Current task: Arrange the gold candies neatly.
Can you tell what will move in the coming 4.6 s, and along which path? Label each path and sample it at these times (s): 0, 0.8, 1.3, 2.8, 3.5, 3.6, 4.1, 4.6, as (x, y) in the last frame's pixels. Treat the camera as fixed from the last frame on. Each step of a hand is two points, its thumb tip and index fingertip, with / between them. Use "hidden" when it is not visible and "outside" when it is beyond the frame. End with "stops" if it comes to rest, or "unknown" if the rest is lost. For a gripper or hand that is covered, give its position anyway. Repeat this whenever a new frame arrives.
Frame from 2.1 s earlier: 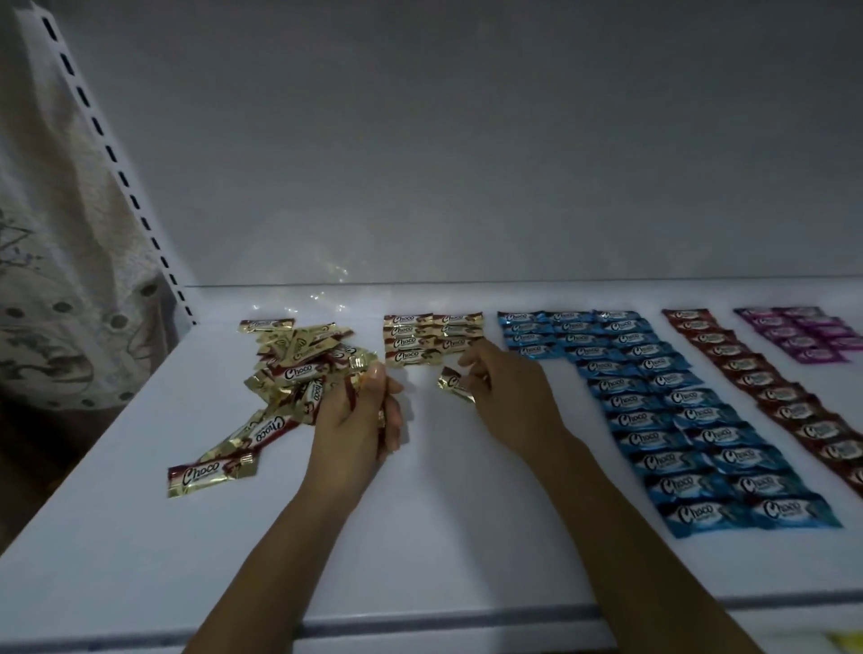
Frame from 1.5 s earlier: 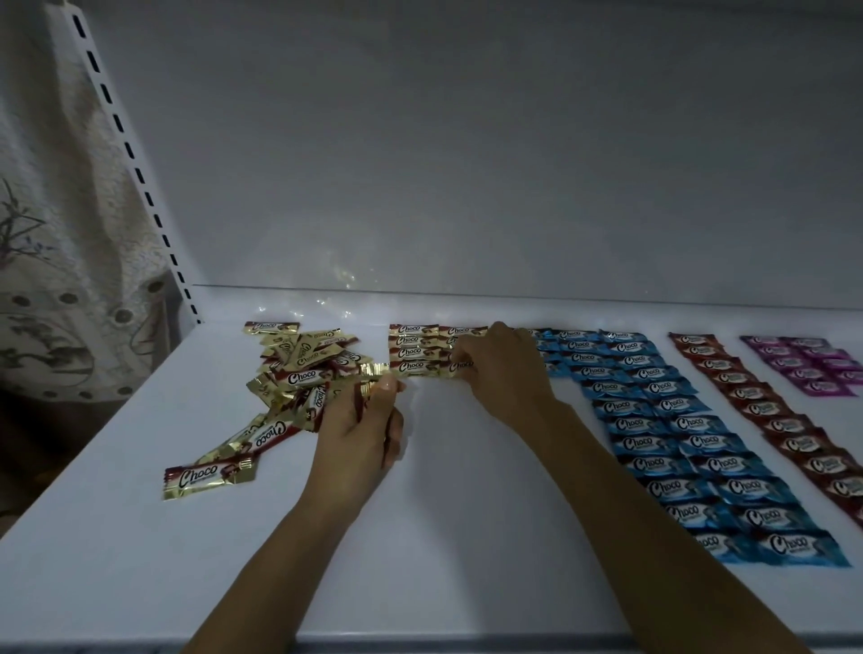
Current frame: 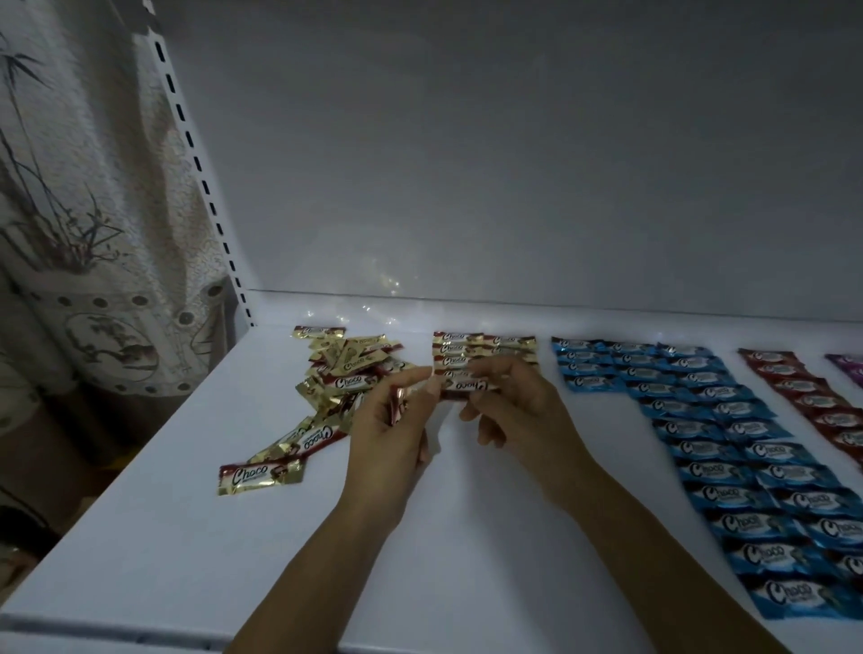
gold Choco candy: (460, 384) (486, 383) (471, 425) (458, 378) (468, 393) (464, 394) (463, 390) (472, 391)
gold Choco candy: (403, 399) (423, 410) (414, 392) (473, 402) (522, 383) (517, 397) (508, 391) (516, 395)
left hand: (432, 380)/(435, 369) (448, 401)/(457, 398) (404, 381)/(424, 371) (446, 393)/(462, 396) (477, 427)/(467, 413) (477, 429)/(464, 414) (488, 426)/(470, 410) (399, 453)/(344, 369)
right hand: (475, 394)/(467, 373) (480, 377)/(474, 366) (453, 421)/(457, 405) (486, 394)/(485, 379) (521, 394)/(518, 370) (511, 403)/(508, 378) (512, 416)/(507, 395) (401, 417)/(387, 386)

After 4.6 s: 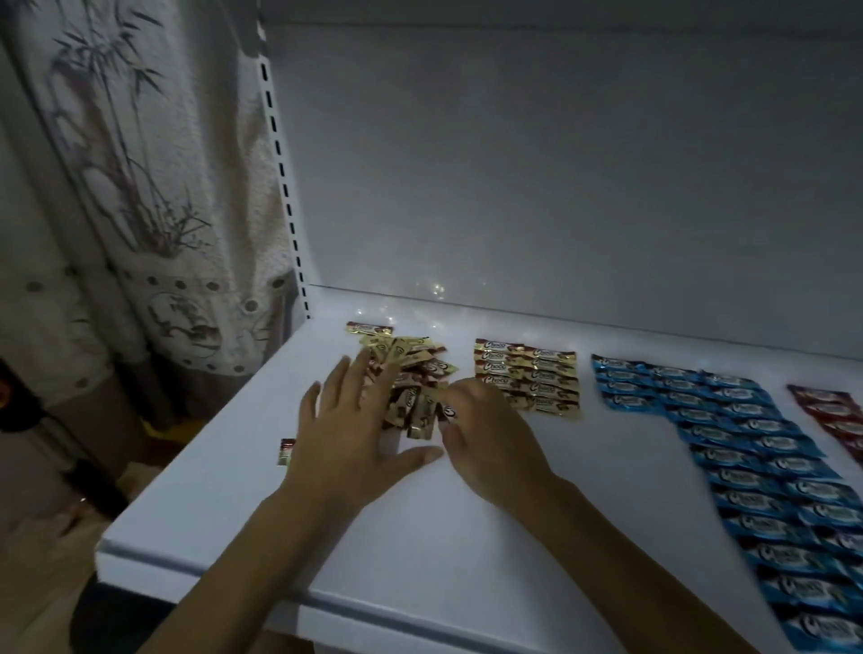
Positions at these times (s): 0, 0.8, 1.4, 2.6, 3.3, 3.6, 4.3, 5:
bunch of gold Choco candies: hidden (388, 403) (386, 403) (337, 357) (334, 356) (337, 358) (446, 387) (400, 382)
gold Choco candy: hidden hidden hidden hidden hidden hidden (463, 369) (424, 355)
left hand: (442, 448)/(395, 366) (400, 414)/(392, 373) (397, 416)/(388, 363) (338, 360)/(342, 339) (335, 360)/(342, 339) (334, 364)/(337, 334) (436, 348)/(454, 359) (396, 347)/(421, 342)
right hand: (444, 415)/(433, 386) (395, 352)/(394, 348) (401, 368)/(397, 377) (364, 366)/(384, 339) (326, 444)/(335, 408) (374, 372)/(365, 362) (445, 376)/(465, 356) (415, 364)/(428, 343)

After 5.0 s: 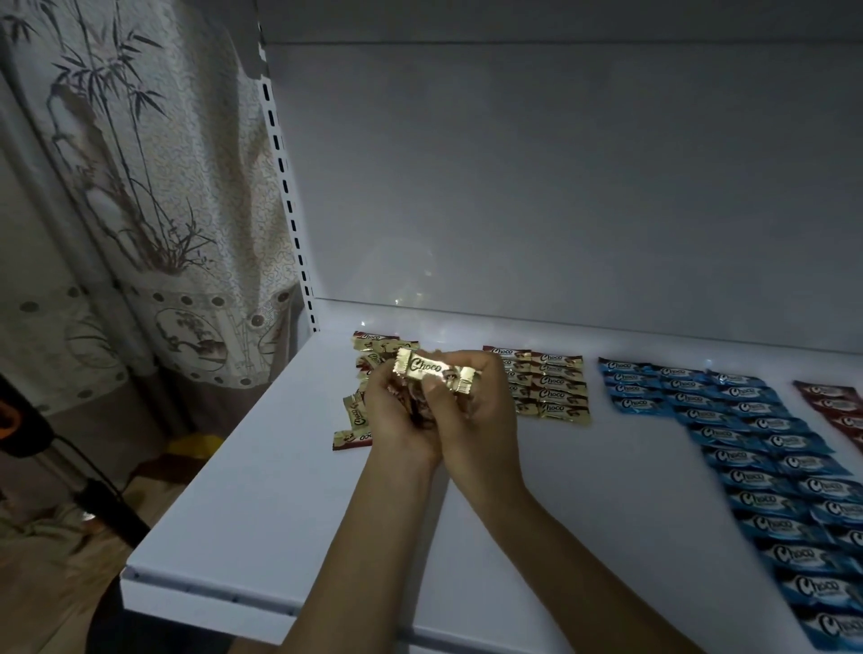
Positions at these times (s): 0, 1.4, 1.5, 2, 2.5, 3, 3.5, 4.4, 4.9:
bunch of gold Choco candies: (413, 396) (432, 424) (434, 423) (436, 423) (441, 425) (461, 442) (476, 457) (468, 454) (463, 440)
gold Choco candy: (436, 369) (502, 461) (503, 459) (497, 455) (499, 431) (509, 422) stops
gold Choco candy: hidden hidden hidden hidden hidden hidden (493, 416) (514, 415) (575, 416)
left hand: (407, 361)/(432, 356) (435, 381)/(442, 378) (435, 382)/(444, 379) (440, 384)/(449, 377) (448, 387)/(457, 377) (478, 407)/(481, 375) (496, 433)/(498, 381) (486, 418)/(492, 431) (477, 402)/(484, 403)
right hand: (428, 379)/(440, 359) (508, 461)/(505, 430) (515, 461)/(508, 425) (511, 462)/(512, 461) (495, 415)/(507, 413) (502, 403)/(496, 415) (501, 404)/(501, 414) (514, 432)/(513, 396) (577, 425)/(577, 404)

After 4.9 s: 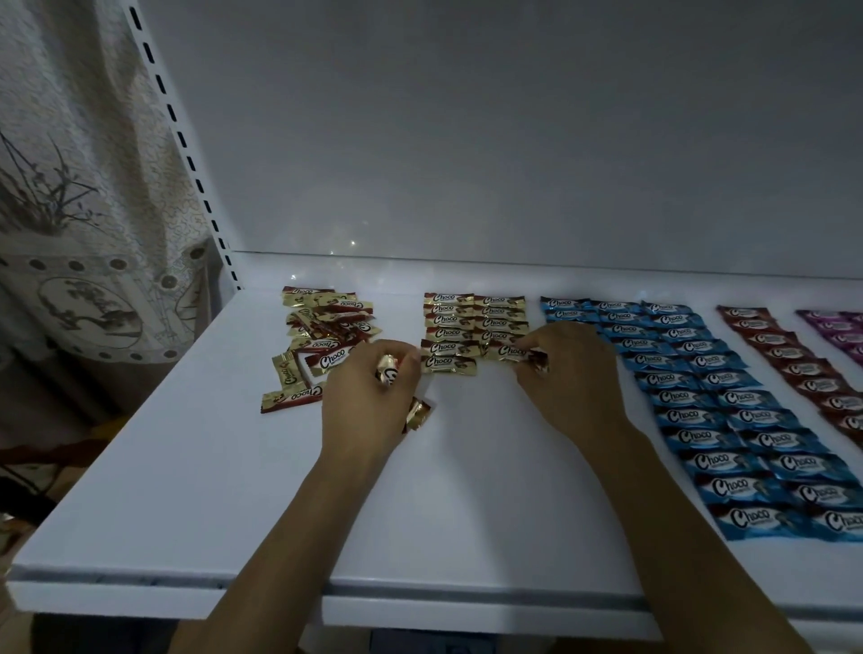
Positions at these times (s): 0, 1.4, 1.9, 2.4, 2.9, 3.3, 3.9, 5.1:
bunch of gold Choco candies: (401, 388) (374, 373) (371, 377) (374, 386) (407, 408) (384, 388) (382, 385) (402, 379)
gold Choco candy: hidden (400, 394) (426, 354) (431, 356) (454, 359) (464, 400) (435, 387) hidden
left hand: (413, 347)/(421, 348) (389, 330)/(391, 346) (383, 329)/(394, 353) (397, 346)/(398, 340) (449, 386)/(454, 374) (405, 352)/(413, 357) (401, 350)/(409, 355) (385, 327)/(401, 349)
right hand: (518, 363)/(518, 343) (420, 390)/(411, 378) (463, 348)/(455, 339) (456, 374)/(459, 337) (462, 347)/(464, 333) (449, 397)/(445, 377) (461, 405)/(442, 396) (438, 374)/(438, 377)

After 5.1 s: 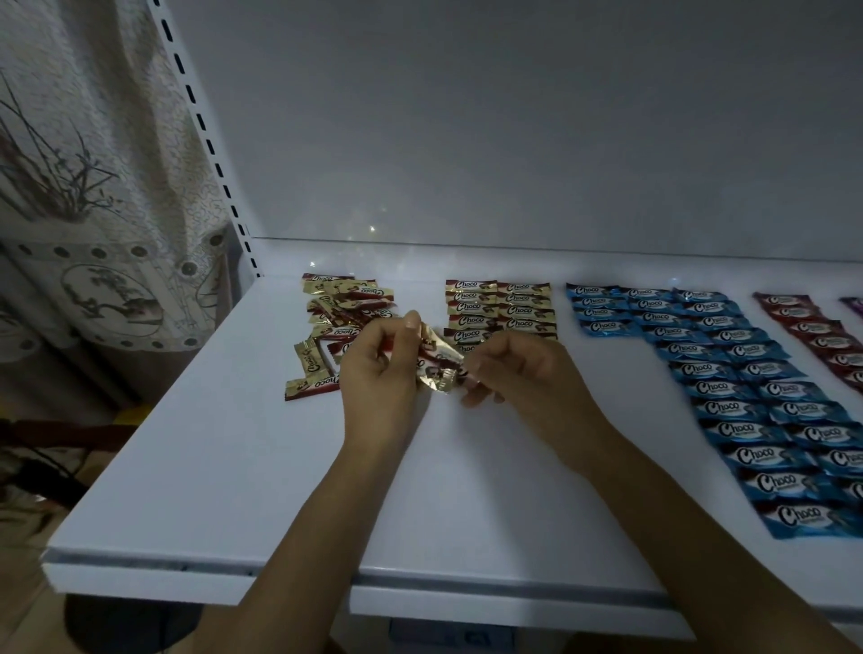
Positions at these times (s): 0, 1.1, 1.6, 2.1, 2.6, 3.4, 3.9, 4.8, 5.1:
bunch of gold Choco candies: (429, 367) (436, 379) (411, 366) hidden hidden (466, 388) (420, 405) (401, 404) (403, 407)
gold Choco candy: (444, 348) (506, 354) (498, 361) (551, 357) (545, 361) (551, 361) (547, 382) stops
gold Choco candy: hidden hidden hidden hidden hidden hidden (430, 379) (466, 396) (466, 392)
left hand: (411, 313)/(428, 336) (480, 356)/(493, 357) (451, 344)/(461, 359) (467, 388)/(461, 392) (473, 383)/(471, 390) (474, 366)/(479, 326) (412, 309)/(444, 296) (380, 316)/(413, 318) (388, 315)/(424, 317)
right hand: (467, 362)/(467, 365) (497, 332)/(488, 325) (471, 381)/(479, 340) (539, 366)/(539, 337) (534, 376)/(531, 339) (516, 366)/(525, 346) (424, 390)/(437, 363) (470, 406)/(480, 407) (467, 400)/(470, 392)

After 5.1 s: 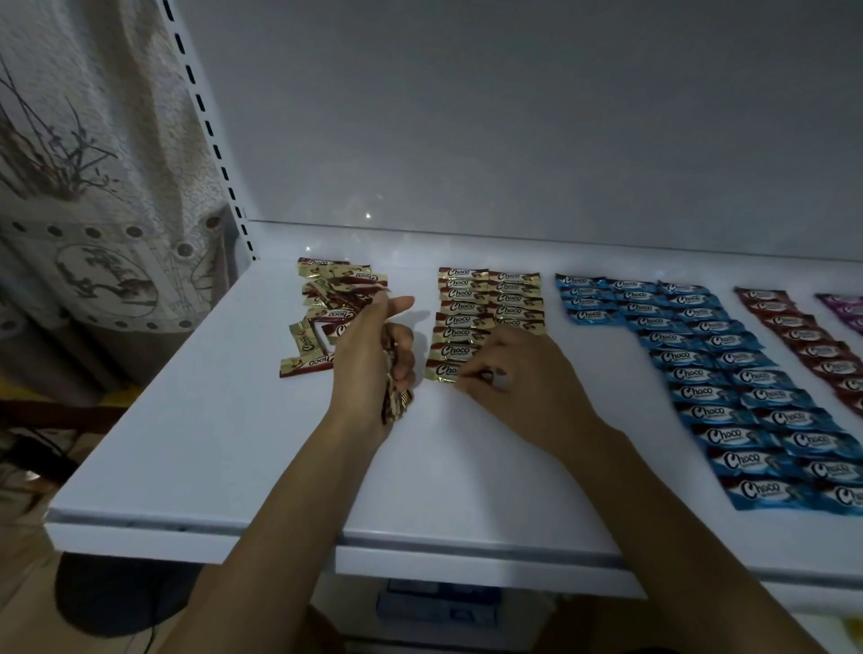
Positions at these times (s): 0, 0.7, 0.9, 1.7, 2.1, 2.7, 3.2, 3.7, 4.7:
bunch of gold Choco candies: (394, 384) (415, 344) (409, 309) (418, 329) (426, 353) (423, 358) (449, 375) (455, 370) hidden
gold Choco candy: (454, 372) hidden hidden (473, 371) stops
gold Choco candy: hidden hidden hidden (468, 332) (493, 347) (495, 348) (552, 363) (526, 376) hidden
left hand: (381, 296)/(416, 299) (376, 275)/(423, 271) (432, 299)/(427, 266) (444, 318)/(456, 296) (466, 342)/(471, 343) (460, 344)/(462, 355) (457, 367)/(451, 354) (460, 359)/(467, 322) (414, 313)/(432, 305)
right hand: (455, 380)/(459, 372) (405, 351)/(404, 316) (421, 322)/(419, 318) (493, 323)/(492, 345) (515, 338)/(524, 366) (536, 342)/(526, 314) (534, 370)/(538, 339) (517, 371)/(517, 339) (491, 357)/(482, 344)

